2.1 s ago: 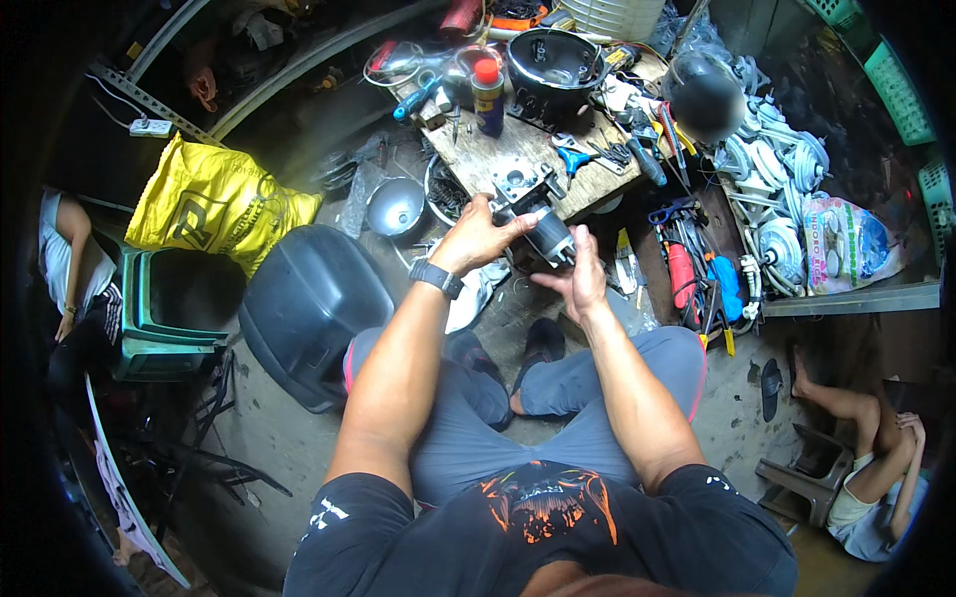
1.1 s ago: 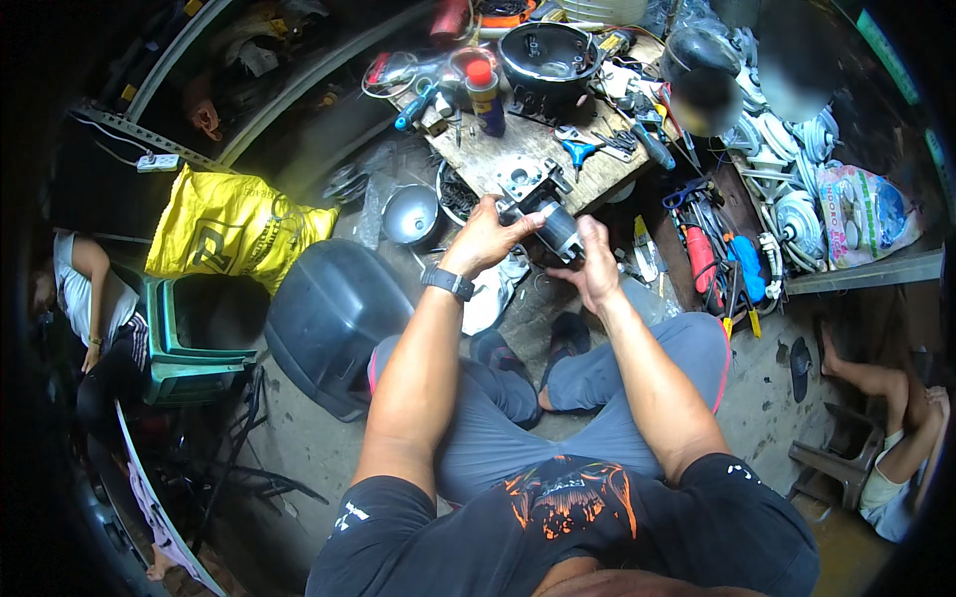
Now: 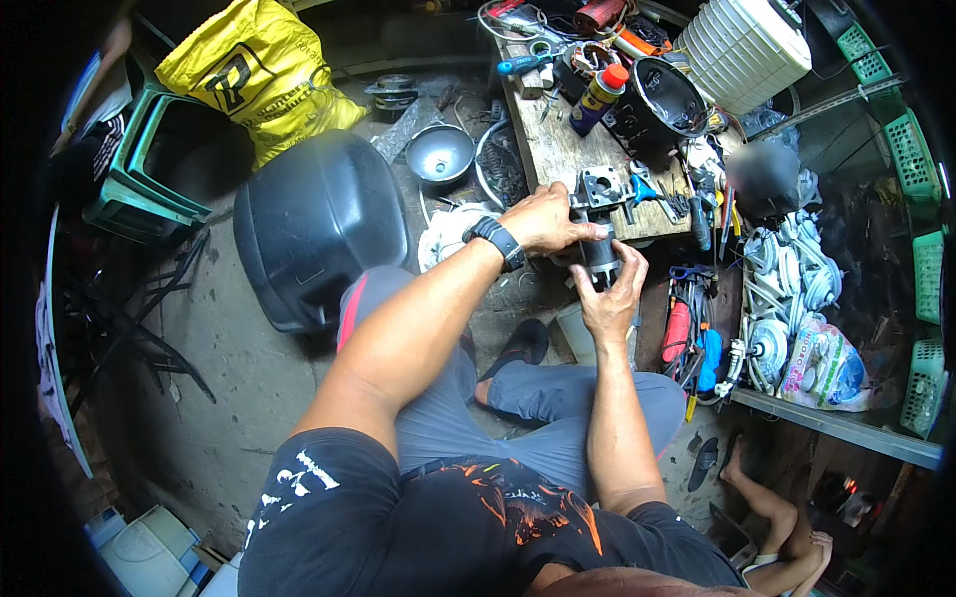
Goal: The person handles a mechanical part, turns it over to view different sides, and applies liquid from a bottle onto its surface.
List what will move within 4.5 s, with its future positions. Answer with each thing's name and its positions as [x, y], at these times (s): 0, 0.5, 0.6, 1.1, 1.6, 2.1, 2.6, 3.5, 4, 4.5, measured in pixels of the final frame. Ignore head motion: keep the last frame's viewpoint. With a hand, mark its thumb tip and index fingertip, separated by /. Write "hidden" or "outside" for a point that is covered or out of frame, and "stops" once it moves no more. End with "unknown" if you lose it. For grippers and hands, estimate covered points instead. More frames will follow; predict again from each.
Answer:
right hand: [591, 260]/[624, 243] [582, 260]/[623, 241] [610, 252]/[610, 244] [614, 251]/[604, 246] [621, 249]/[596, 245] [624, 252]/[594, 250] [632, 249]/[586, 250] [602, 254]/[610, 244] [579, 261]/[618, 247] [576, 258]/[619, 243]

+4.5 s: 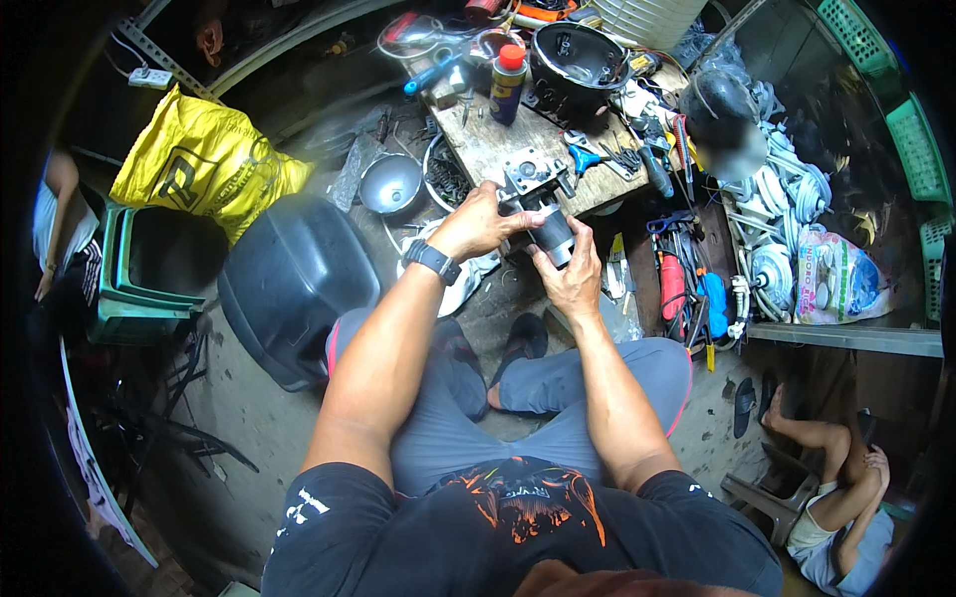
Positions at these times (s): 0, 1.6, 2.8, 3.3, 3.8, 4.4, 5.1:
right hand: [533, 248]/[572, 219] [541, 242]/[562, 224] [559, 230]/[551, 228] [554, 233]/[547, 230] [544, 237]/[556, 223] [567, 224]/[553, 229] [549, 230]/[560, 221]

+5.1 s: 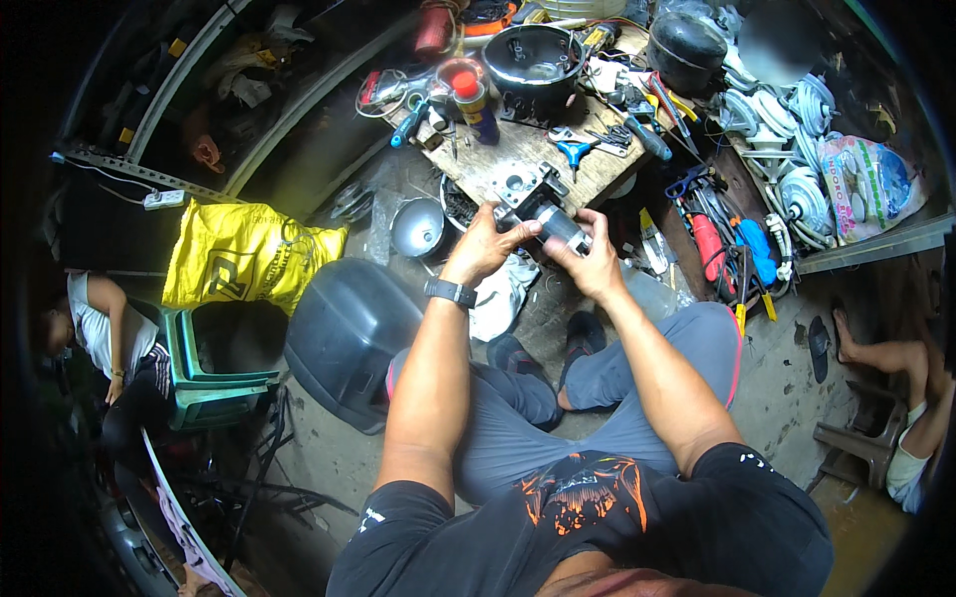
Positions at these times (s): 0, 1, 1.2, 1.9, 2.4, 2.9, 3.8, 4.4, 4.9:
metal motor assembly with cast housing and dark cylindrical rotor: [538, 209] [537, 207] [535, 207] [538, 206] [540, 206] [536, 207] [538, 207] [541, 207] [566, 211]
left hand: [540, 226]/[498, 203] [539, 223]/[501, 202] [538, 224]/[501, 202] [540, 224]/[500, 207] [542, 222]/[503, 206] [541, 224]/[502, 204] [542, 224]/[501, 205] [527, 204]/[518, 210] [573, 226]/[518, 209]
right hand: [560, 230]/[571, 217] [553, 245]/[564, 221] [550, 256]/[565, 221] [558, 250]/[567, 220] [558, 255]/[570, 217] [557, 242]/[569, 213] [579, 217]/[563, 227] [585, 218]/[570, 228] [597, 227]/[576, 227]

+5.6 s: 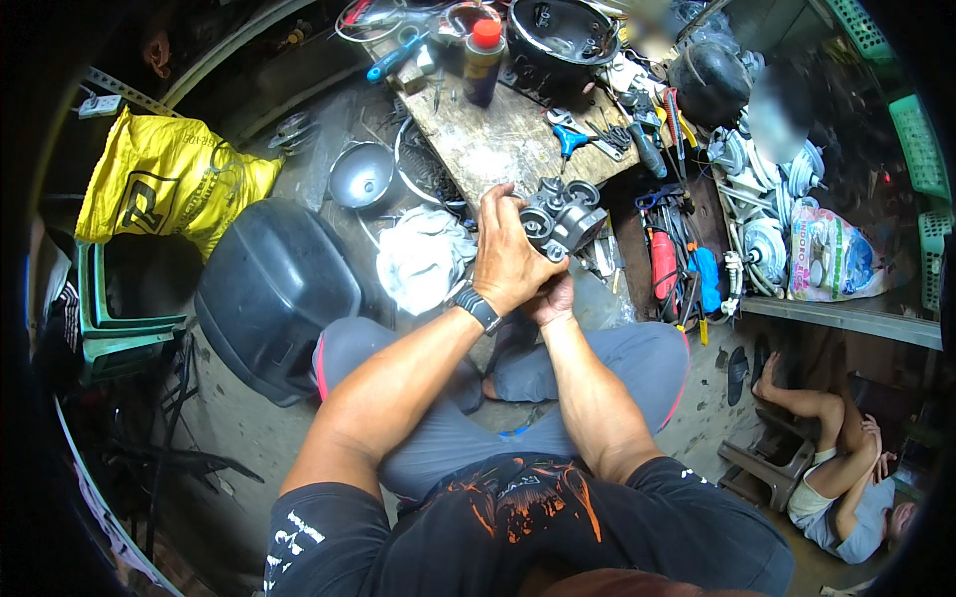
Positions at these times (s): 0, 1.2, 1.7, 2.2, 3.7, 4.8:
metal motor assembly with cast housing and dark cylindrical rotor: [559, 222] [558, 220] [569, 214] [568, 216] [506, 197] [469, 185]
left hand: [557, 255]/[519, 199] [563, 301]/[507, 186] [570, 298]/[513, 182] [564, 302]/[512, 187] [426, 146]/[480, 125] [374, 143]/[452, 112]
right hand: [558, 251]/[534, 235] [580, 177]/[517, 173] [590, 171]/[526, 166] [579, 174]/[521, 169] [573, 186]/[519, 203] [508, 241]/[551, 175]

